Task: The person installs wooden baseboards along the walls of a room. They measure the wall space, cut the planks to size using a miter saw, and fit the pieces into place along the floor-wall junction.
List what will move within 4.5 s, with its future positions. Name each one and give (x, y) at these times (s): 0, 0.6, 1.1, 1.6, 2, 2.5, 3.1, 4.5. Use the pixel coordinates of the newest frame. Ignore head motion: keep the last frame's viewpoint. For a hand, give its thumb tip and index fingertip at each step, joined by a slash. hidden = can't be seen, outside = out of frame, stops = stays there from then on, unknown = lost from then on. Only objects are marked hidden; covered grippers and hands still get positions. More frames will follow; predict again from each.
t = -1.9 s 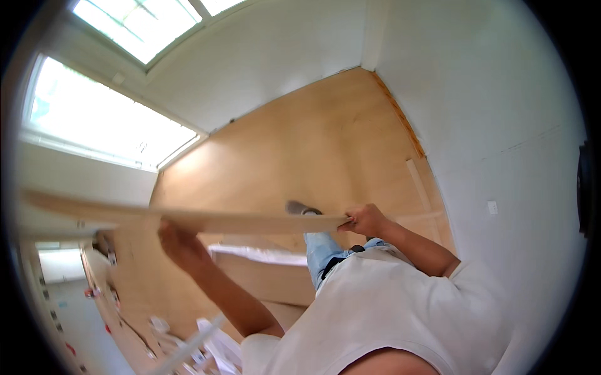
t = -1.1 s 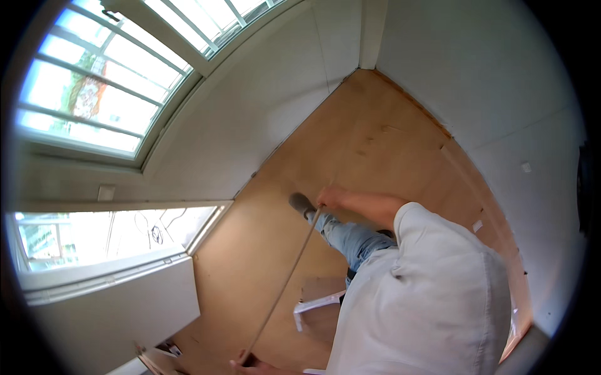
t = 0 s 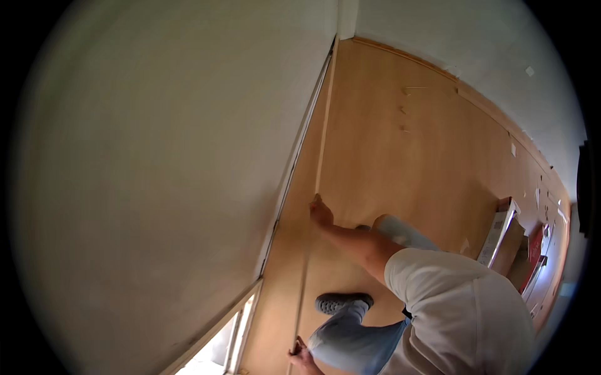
long wooden baseboard: (311, 234) (283, 264) (269, 255) (269, 262) (271, 256) (271, 257) (271, 256) (293, 199)
left hand: (289, 348)/(293, 343) (270, 318)/(275, 312) (257, 301)/(262, 303) (263, 291)/(259, 296) (265, 289)/(260, 295) (265, 289)/(260, 294) (265, 288)/(260, 293) (265, 299)/(262, 302)
right hand: (313, 203)/(319, 197) (297, 188)/(299, 183) (289, 183)/(291, 180) (287, 218)/(290, 218) (267, 278)/(267, 276) (266, 278)/(265, 276) (265, 278)/(266, 276) (321, 284)/(324, 277)

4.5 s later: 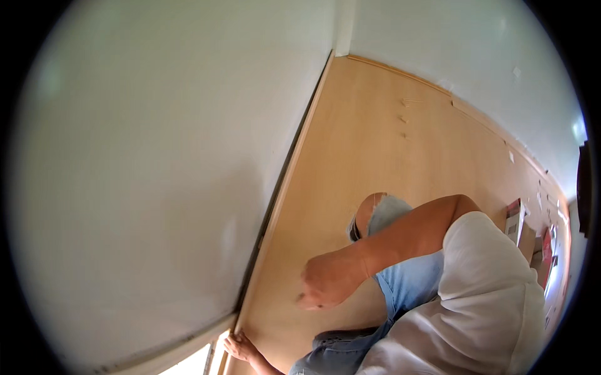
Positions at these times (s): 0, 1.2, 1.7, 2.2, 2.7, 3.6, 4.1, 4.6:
right hand: (310, 307)/(314, 296) (487, 260)/(478, 261) unknown

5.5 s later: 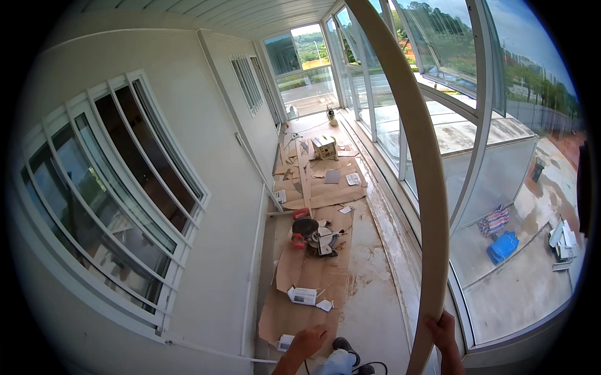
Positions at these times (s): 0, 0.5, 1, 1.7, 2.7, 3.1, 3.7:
long wooden baseboard: (430, 178) (252, 215) (318, 192) (321, 182) (323, 228) (322, 234) (318, 232)
short baseboard offcut: hidden hidden hidden hidden (317, 231) (311, 214) (309, 198)
left hand: (329, 333)/(328, 328) (230, 223)/(228, 221) (219, 200)/(204, 211) (336, 252)/(333, 258) (330, 260)/(327, 261) (326, 266)/(324, 269) (325, 265)/(320, 267)
right hand: (427, 320)/(427, 317) (324, 227)/(328, 221) (306, 210)/(304, 207) (325, 194)/(324, 194) (320, 226)/(316, 226) (315, 210)/(314, 207) (315, 220)/(317, 222)

